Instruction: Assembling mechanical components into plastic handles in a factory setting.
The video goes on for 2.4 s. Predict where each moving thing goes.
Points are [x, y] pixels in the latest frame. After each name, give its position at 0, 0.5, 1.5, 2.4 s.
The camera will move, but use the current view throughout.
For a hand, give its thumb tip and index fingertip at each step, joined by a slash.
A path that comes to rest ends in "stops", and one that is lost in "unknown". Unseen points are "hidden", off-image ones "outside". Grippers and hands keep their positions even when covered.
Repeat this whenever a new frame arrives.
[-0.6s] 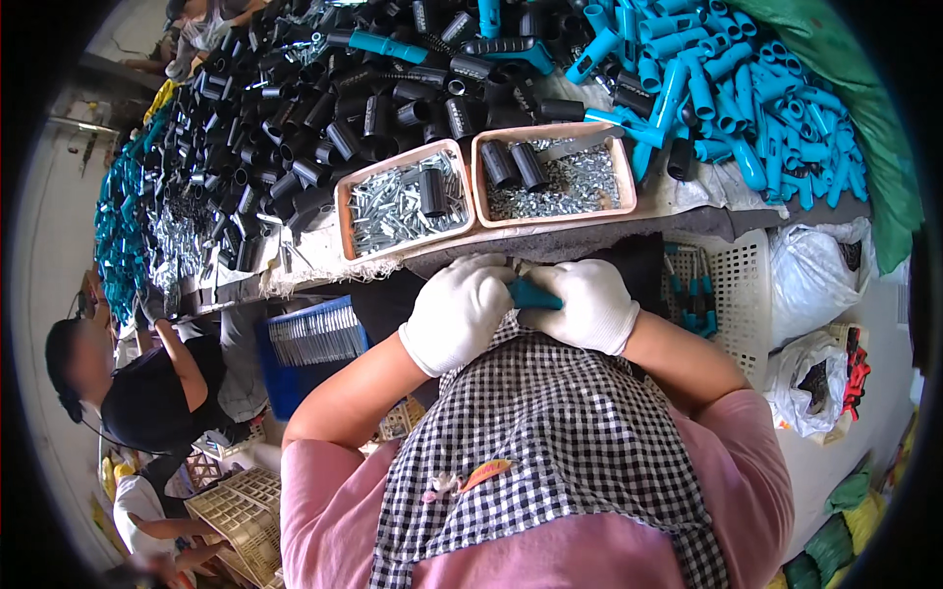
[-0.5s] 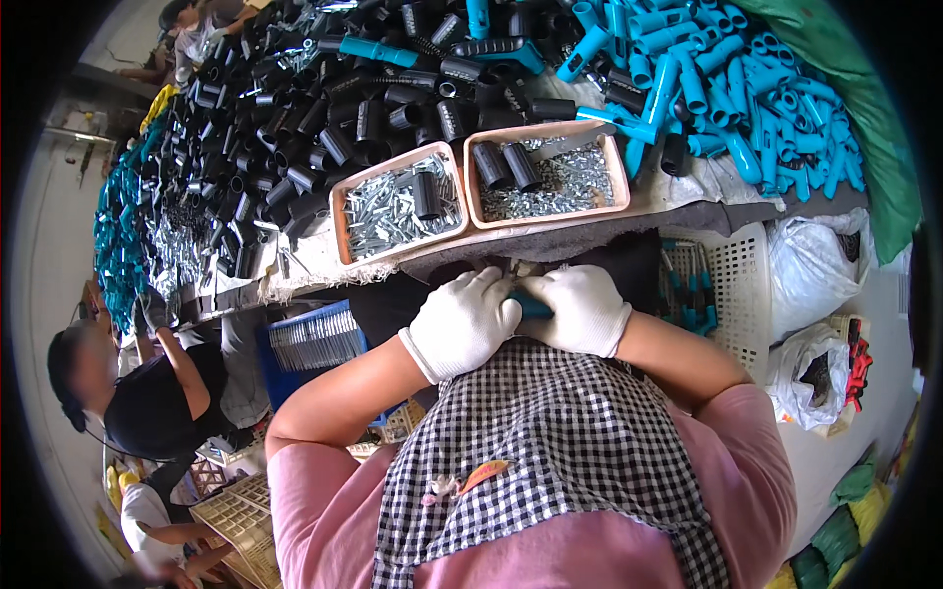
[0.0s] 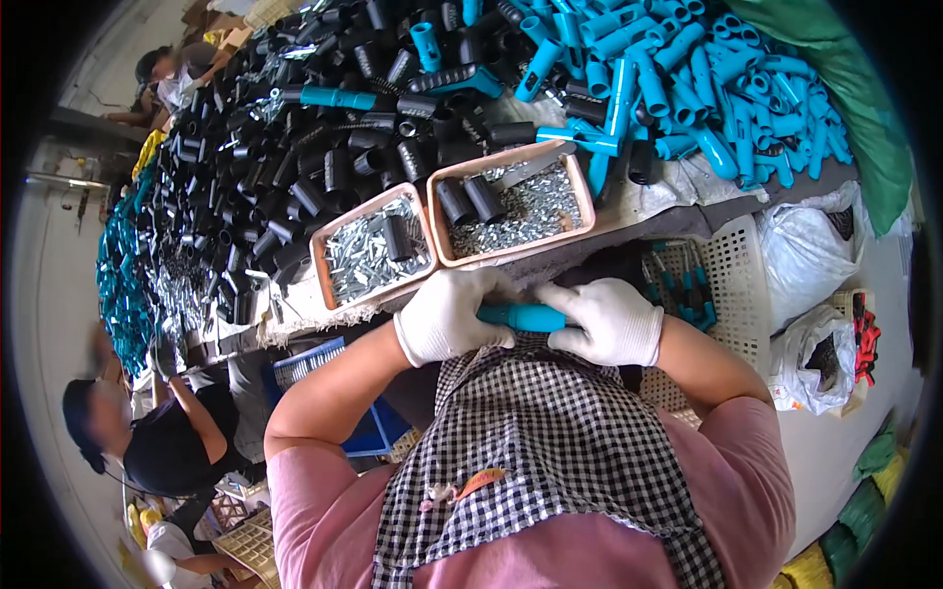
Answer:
teal plastic handle: [528, 317] [540, 297] [531, 299] [538, 326]
black plastic sleeve: [483, 199] [507, 185] [509, 194] [509, 194]
left hand: [509, 344]/[509, 295] [509, 232]/[499, 228] [509, 310]/[506, 286] [500, 346]/[520, 309]
right hand: [556, 341]/[539, 292] [575, 326]/[565, 284] [546, 321]/[546, 282] [566, 349]/[542, 307]

